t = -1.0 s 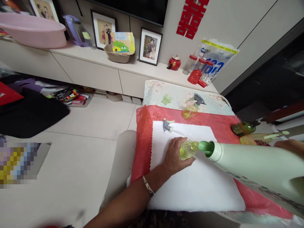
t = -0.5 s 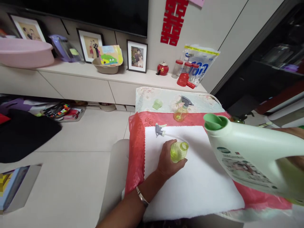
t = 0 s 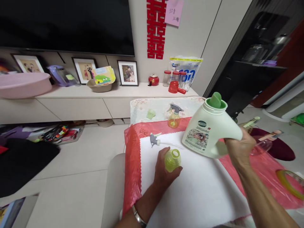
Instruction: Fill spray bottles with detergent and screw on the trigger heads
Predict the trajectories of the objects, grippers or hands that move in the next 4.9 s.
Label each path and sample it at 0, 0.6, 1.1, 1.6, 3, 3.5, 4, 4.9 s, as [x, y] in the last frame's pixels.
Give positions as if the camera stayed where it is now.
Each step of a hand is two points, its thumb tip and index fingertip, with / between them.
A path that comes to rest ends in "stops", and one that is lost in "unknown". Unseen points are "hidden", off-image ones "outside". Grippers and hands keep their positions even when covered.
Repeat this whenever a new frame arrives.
pale green detergent jug: [209, 131] [203, 132] stops
yellow-green spray bottle body: [172, 160] [173, 161] [172, 161] [172, 161] [172, 161] [175, 163] [177, 169] [179, 170]
grey trigger head with dip tube: [154, 139] [154, 139] [154, 139] [154, 138] hidden hidden [245, 172] [185, 163]
left hand: [177, 167]/[170, 149] [167, 158]/[168, 149] [162, 150]/[165, 149] [157, 147]/[165, 143] [175, 177]/[172, 163] [182, 164]/[182, 155] [185, 174]/[184, 163] [185, 173]/[185, 165]
right hand: [223, 133]/[224, 129] [212, 138]/[215, 133] [233, 184]/[234, 174] unknown

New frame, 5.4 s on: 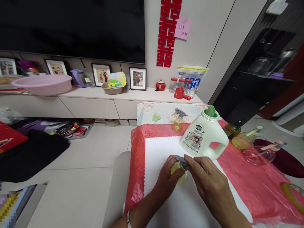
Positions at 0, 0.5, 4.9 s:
grey trigger head with dip tube: [182, 162] [190, 163] hidden
right hand: [194, 167]/[185, 156] [207, 164]/[199, 156] unknown

